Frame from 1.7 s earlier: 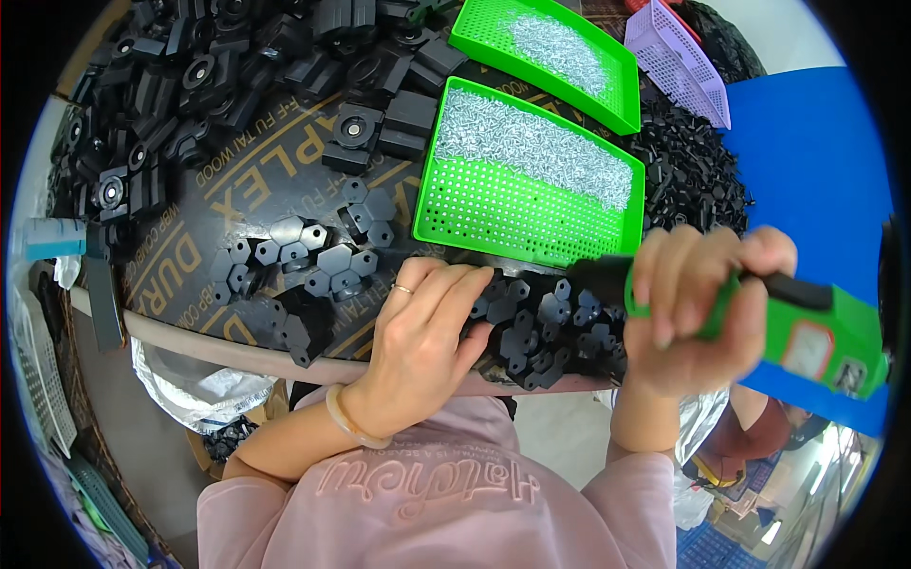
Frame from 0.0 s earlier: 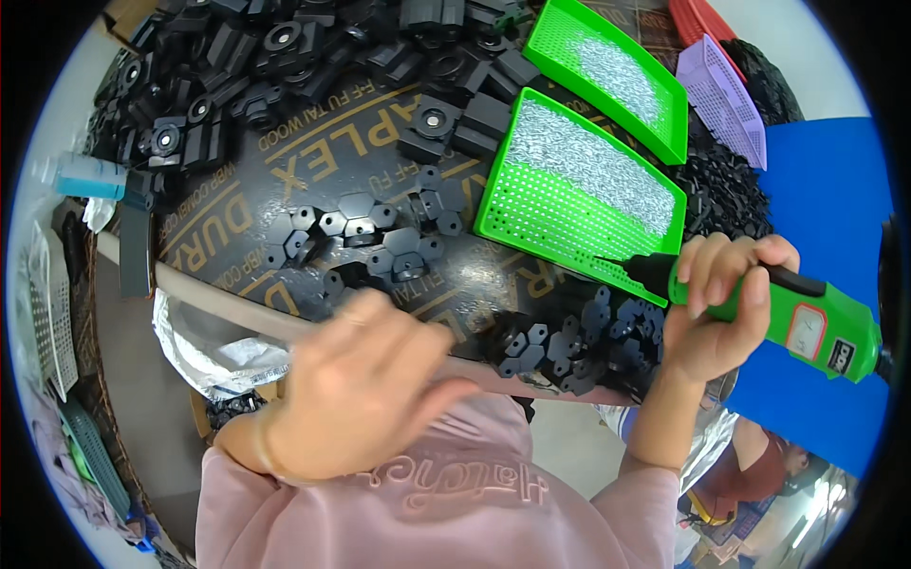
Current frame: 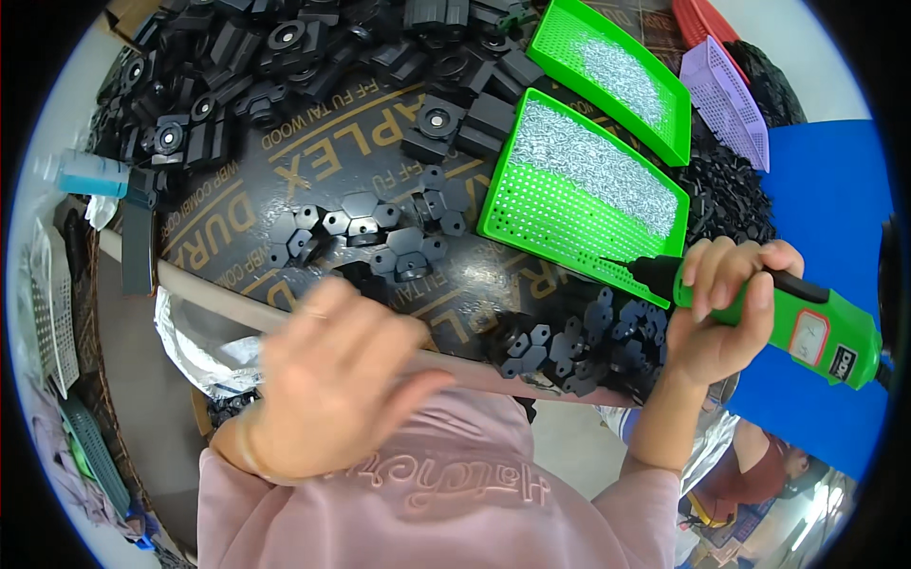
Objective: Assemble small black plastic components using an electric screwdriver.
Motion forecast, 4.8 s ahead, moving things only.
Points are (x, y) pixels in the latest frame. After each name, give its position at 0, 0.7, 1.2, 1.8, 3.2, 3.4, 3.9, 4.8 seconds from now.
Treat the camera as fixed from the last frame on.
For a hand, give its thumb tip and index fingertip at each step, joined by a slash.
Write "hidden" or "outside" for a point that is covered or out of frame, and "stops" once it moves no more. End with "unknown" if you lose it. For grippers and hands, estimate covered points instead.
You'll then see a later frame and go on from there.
green electric screwdriver: (780, 313) (753, 306) (755, 301) (759, 295) (767, 373) (748, 353) (740, 360) (754, 284)
black plastic hexagonal-plate component: (359, 280) (435, 314) (520, 303) (530, 297) (553, 296) stops
left hand: (436, 387)/(413, 331) (408, 352)/(433, 314) (480, 327)/(514, 274) (495, 320)/(524, 269) (513, 314)/(545, 270) (515, 315)/(547, 269) (514, 314)/(548, 268) (517, 319)/(541, 271)
right hand: (768, 282)/(770, 237) (732, 269)/(743, 240) (724, 261)/(738, 233) (721, 254)/(736, 232) (744, 396)/(755, 303) (684, 370)/(712, 297) (663, 360)/(708, 307) (724, 243)/(723, 224)

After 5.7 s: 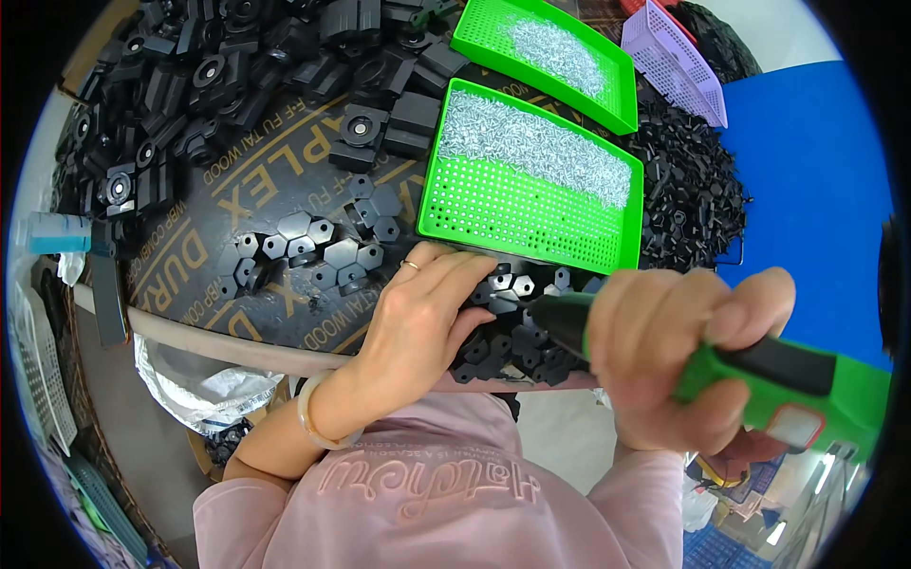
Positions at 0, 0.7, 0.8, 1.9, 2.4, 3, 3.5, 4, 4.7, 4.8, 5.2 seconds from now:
green electric screwdriver: (740, 377) (675, 365) (674, 368) (713, 241) (709, 255) (736, 329) (696, 276) (696, 267) (708, 238) (708, 239) (740, 264)
black plastic hexagonal-plate component: (347, 265) (347, 265) (347, 265) (361, 269) (452, 300) (457, 288) stops
left hand: (479, 314)/(493, 262) (475, 317)/(496, 261) (475, 319)/(496, 261) (350, 313)/(350, 259) (446, 339)/(445, 274) (449, 318)/(450, 259) stops
right hand: (740, 419)/(734, 311) (514, 355)/(575, 302) (507, 354)/(565, 301) (664, 208)/(667, 179) (662, 220)/(669, 187) (726, 353)/(712, 238) (571, 245)/(606, 208) (556, 256)/(596, 209) (651, 190)/(657, 172) (650, 190)/(657, 174) (703, 227)/(710, 190)

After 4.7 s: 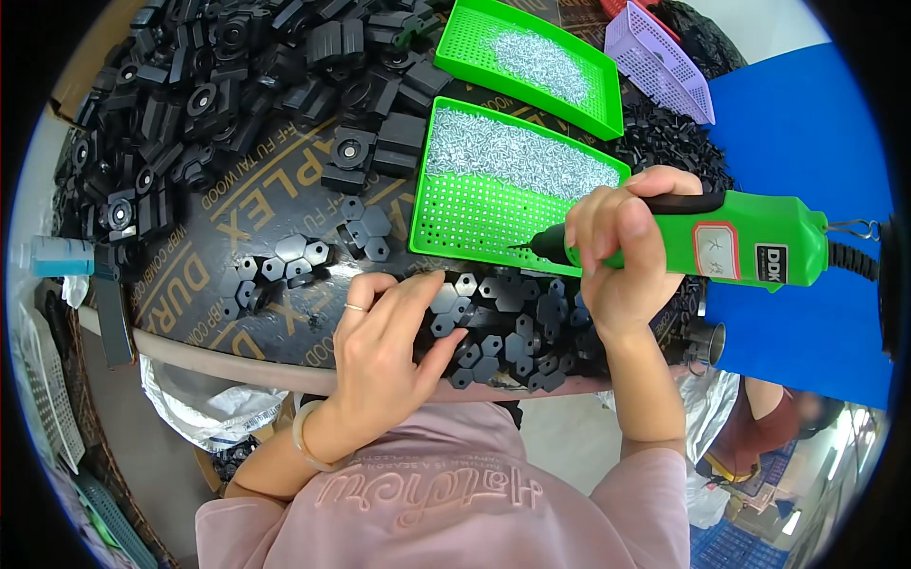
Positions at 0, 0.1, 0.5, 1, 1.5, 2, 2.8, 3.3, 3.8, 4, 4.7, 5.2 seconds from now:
green electric screwdriver: (693, 239) (694, 241) (725, 263) (659, 414) (638, 404) (749, 308) (689, 251) (753, 265) (720, 336) (696, 332) (676, 300) (692, 240)
black plastic hexagonal-plate component: (451, 303) (451, 304) (451, 307) (449, 307) (451, 304) (415, 352) (415, 352) (415, 352) hidden hidden hidden hidden
black plastic hexagonal-plate component: (364, 228) (364, 228) (364, 228) (364, 228) (364, 228) (364, 228) (402, 275) (440, 301) (447, 310) stops
left hand: (450, 331)/(440, 278) (448, 332)/(437, 277) (450, 332)/(440, 278) (441, 334)/(439, 276) (438, 340)/(440, 275) (369, 379)/(372, 308) (413, 311)/(401, 256) (435, 322)/(419, 285) (448, 332)/(437, 288) stops
right hand: (633, 196)/(639, 177) (632, 196)/(639, 179) (684, 230)/(692, 192) (498, 451)/(567, 338) (446, 398)/(499, 352) (734, 303)/(721, 240) (617, 213)/(631, 189) (711, 230)/(717, 192) (617, 334)/(641, 252) (556, 321)/(605, 255) (512, 295)/(565, 260) (627, 201)/(638, 181)

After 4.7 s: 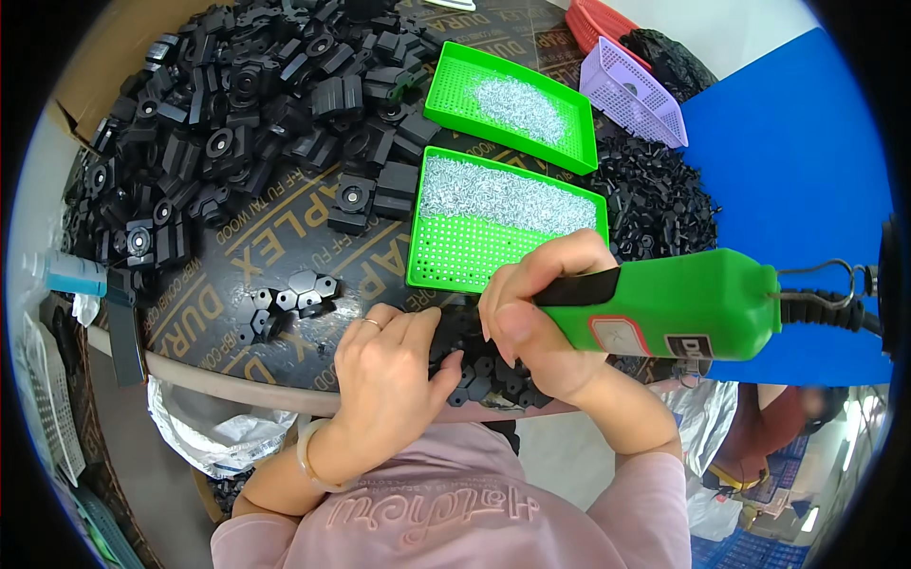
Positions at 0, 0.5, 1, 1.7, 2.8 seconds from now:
green electric screwdriver: (633, 306) (650, 255) (643, 264) (615, 393) (659, 256)
black plastic hexagonal-plate component: (453, 331) (447, 334) (448, 332) (449, 331) (437, 344)
left hand: (447, 357)/(434, 319) (448, 360)/(432, 315) (450, 356)/(436, 311) (448, 360)/(435, 317) (315, 327)/(316, 258)
right hand: (494, 312)/(537, 282) (588, 229)/(600, 211) (587, 236)/(600, 214) (466, 437)/(518, 346) (611, 235)/(617, 198)

